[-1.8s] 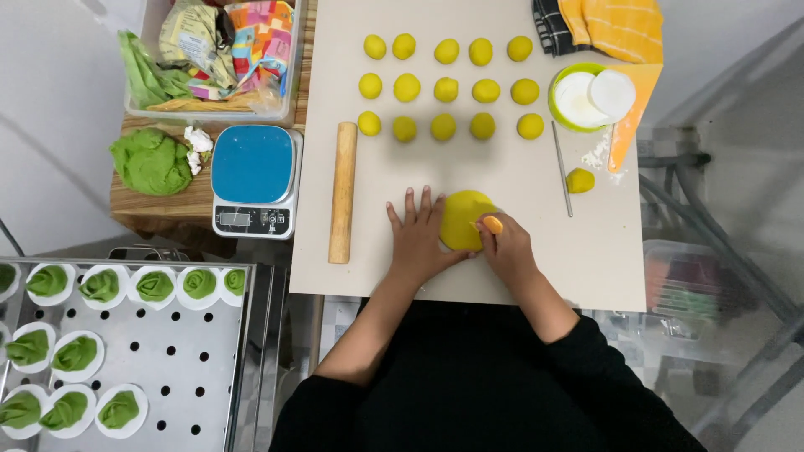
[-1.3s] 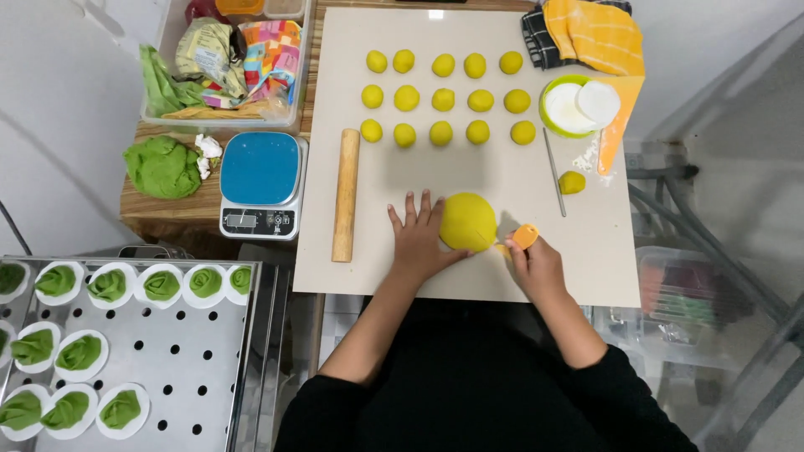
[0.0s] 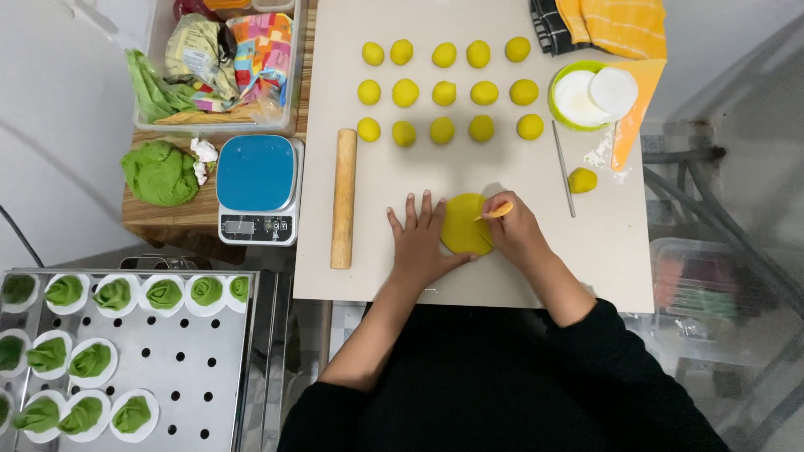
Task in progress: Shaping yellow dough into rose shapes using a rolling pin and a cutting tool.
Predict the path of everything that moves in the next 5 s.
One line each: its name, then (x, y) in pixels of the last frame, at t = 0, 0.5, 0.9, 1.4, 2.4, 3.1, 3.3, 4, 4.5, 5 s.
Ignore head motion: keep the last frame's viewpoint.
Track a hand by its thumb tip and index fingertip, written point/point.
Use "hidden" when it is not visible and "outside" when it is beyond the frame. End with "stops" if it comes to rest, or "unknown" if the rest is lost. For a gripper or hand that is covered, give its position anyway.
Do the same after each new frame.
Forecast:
small orange plastic dough cutter: (495, 212) (499, 199) (494, 198) (469, 197) (453, 171) (450, 219) (457, 220) (460, 218) (449, 216) (446, 214)
left hand: (476, 256)/(443, 201) (477, 257)/(443, 202) (476, 258)/(442, 205) (474, 255)/(438, 204) (476, 256)/(437, 202) (451, 227)/(448, 224) (453, 226)/(453, 223) (454, 223)/(455, 221) (447, 221)/(446, 222) (446, 221)/(444, 220)
right hand: (484, 213)/(493, 210) (490, 204)/(497, 196) (488, 206)/(494, 196) (463, 199)/(457, 188) (451, 175)/(442, 167) (529, 217)/(541, 196) (526, 215)/(535, 198) (522, 216)/(529, 200) (518, 222)/(525, 209) (515, 226)/(519, 217)

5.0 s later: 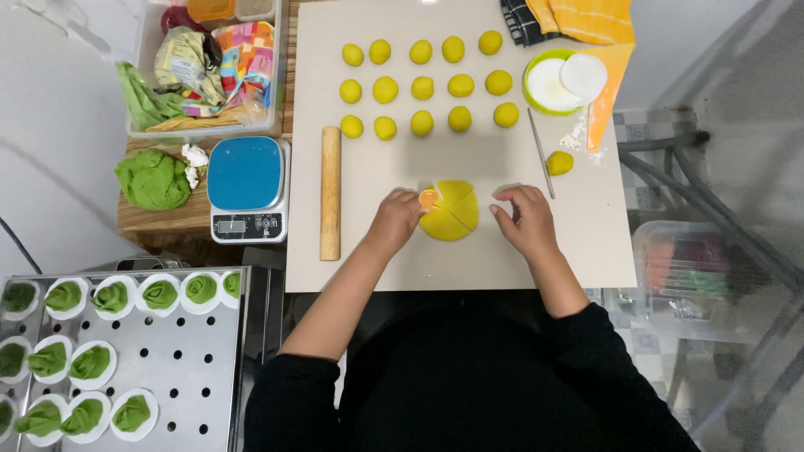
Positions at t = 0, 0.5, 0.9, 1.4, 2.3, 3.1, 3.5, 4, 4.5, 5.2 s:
small orange plastic dough cutter: (428, 200) (406, 199) (432, 210) (436, 210) (392, 210) (382, 199) (374, 196) stops
left hand: (429, 207)/(428, 206) (424, 213)/(411, 223) (437, 225)/(432, 233) (437, 224)/(437, 221) (421, 218)/(402, 205) (412, 214)/(416, 200) (411, 217)/(416, 210) (421, 210)/(421, 196) (427, 212)/(429, 204) (421, 209)/(427, 203)
right hand: (494, 207)/(497, 197) (494, 206)/(500, 198) (497, 204)/(501, 196) (499, 200)/(503, 194) (499, 205)/(502, 199) (434, 247)/(437, 233) (429, 227)/(437, 226) (449, 210)/(452, 215) stops

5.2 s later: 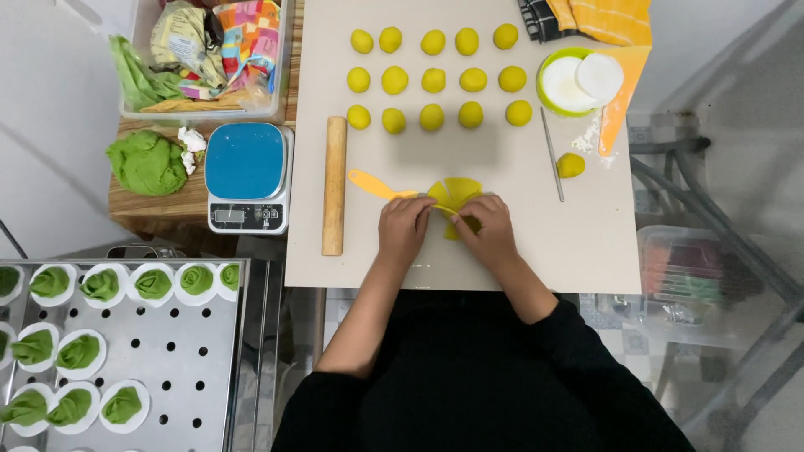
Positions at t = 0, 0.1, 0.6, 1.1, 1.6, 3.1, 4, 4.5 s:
left hand: (428, 207)/(435, 201) (426, 206)/(434, 200) (424, 207)/(433, 201) (429, 206)/(432, 202) (440, 212)/(436, 199) (442, 202)/(444, 206) stops
right hand: (454, 215)/(459, 216) (453, 214)/(460, 218) (459, 214)/(465, 220) (450, 213)/(453, 213) (460, 209)/(460, 202) (461, 193)/(459, 193) (458, 196)/(454, 195) (455, 197)/(457, 206)

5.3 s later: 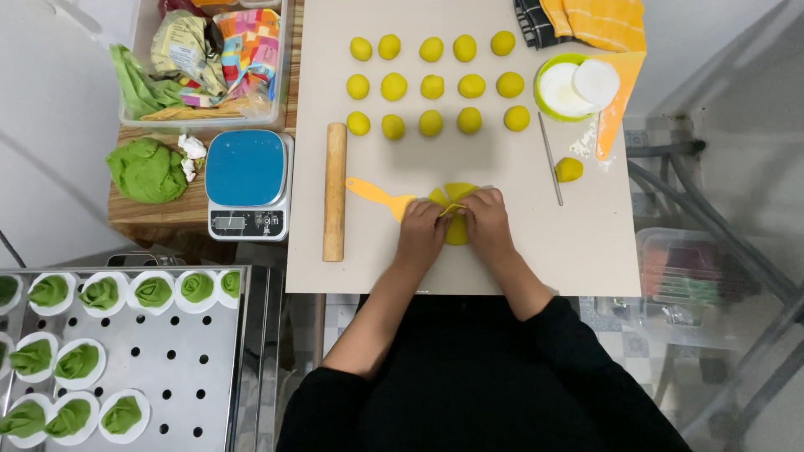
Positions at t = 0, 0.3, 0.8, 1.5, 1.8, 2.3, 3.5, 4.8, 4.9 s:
right hand: (460, 203)/(460, 208) (461, 203)/(459, 207) (459, 203)/(456, 207) (460, 205)/(460, 199) (463, 199)/(463, 201) (464, 200)/(467, 203) (464, 200)/(461, 204) (477, 215)/(468, 210) (477, 213)/(468, 212)

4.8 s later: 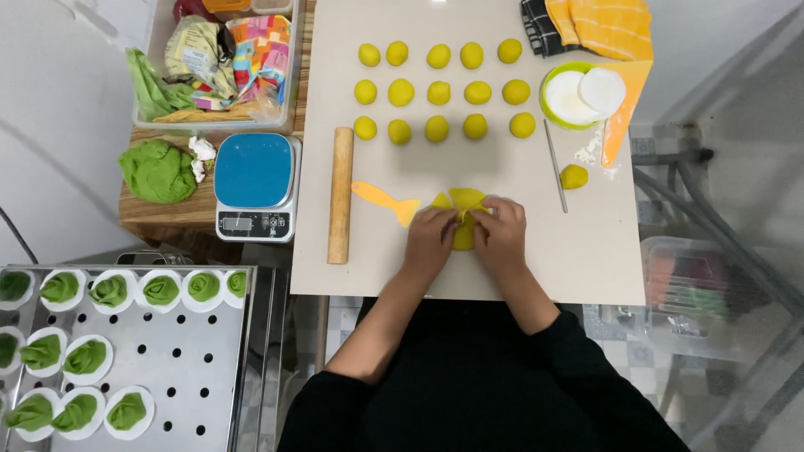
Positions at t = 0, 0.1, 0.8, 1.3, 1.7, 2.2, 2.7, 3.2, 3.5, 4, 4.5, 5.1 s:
small orange plastic dough cutter: (387, 201) (387, 201) (387, 201) (387, 201) (387, 201) (390, 184) stops
thin metal rod: (555, 166) (555, 166) (555, 166) (555, 166) (555, 166) (555, 166) (555, 166) (555, 166) (554, 163) (554, 164) (528, 193) (507, 197)
left hand: (455, 221)/(458, 210) (455, 221)/(458, 210) (441, 223)/(448, 200) (443, 228)/(441, 209) (443, 206)/(437, 197) (435, 218)/(433, 200) (476, 244)/(473, 227) (454, 211)/(450, 211) (445, 190)/(448, 181) (444, 197)/(446, 190) (455, 234)/(452, 223) (454, 239)/(448, 234)
right hand: (481, 220)/(472, 214) (480, 218)/(471, 217) (477, 197)/(476, 188) (476, 192)/(470, 186) (471, 194)/(470, 189) (477, 186)/(482, 177) (482, 213)/(486, 203) (491, 203)/(492, 198) (555, 183)/(561, 179) (547, 183)/(562, 171) (535, 209)/(541, 213) (508, 210)/(504, 216)

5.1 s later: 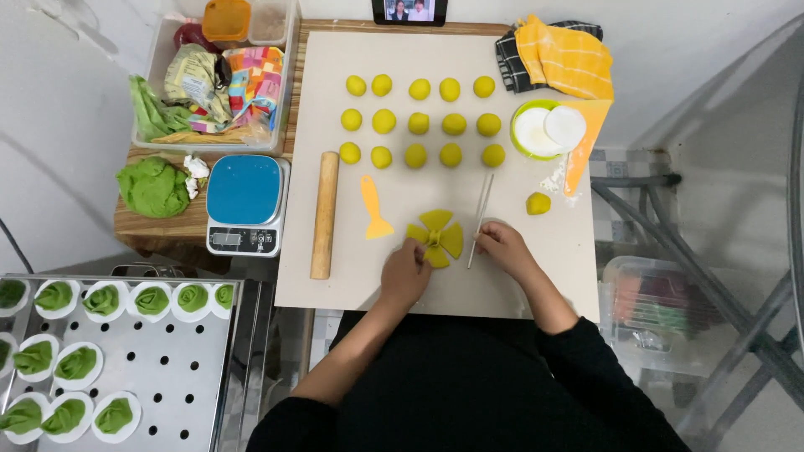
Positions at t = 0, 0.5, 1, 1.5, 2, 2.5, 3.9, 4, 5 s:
thin metal rod: (480, 221) (453, 214) (449, 213) (453, 214) (458, 215) (459, 215) (471, 217) (472, 218) (492, 251)
left hand: (427, 261)/(422, 256) (460, 284)/(454, 247) (450, 263)/(444, 244) (453, 260)/(451, 240) (460, 268)/(451, 234) (447, 268)/(448, 235) stops
right hand: (478, 235)/(474, 240) (454, 228)/(457, 227) (447, 227)/(449, 220) (452, 229)/(454, 228) (448, 228)/(451, 215) (447, 230)/(464, 192) (455, 232)/(471, 190) (456, 233)/(472, 191) (486, 253)/(487, 252)

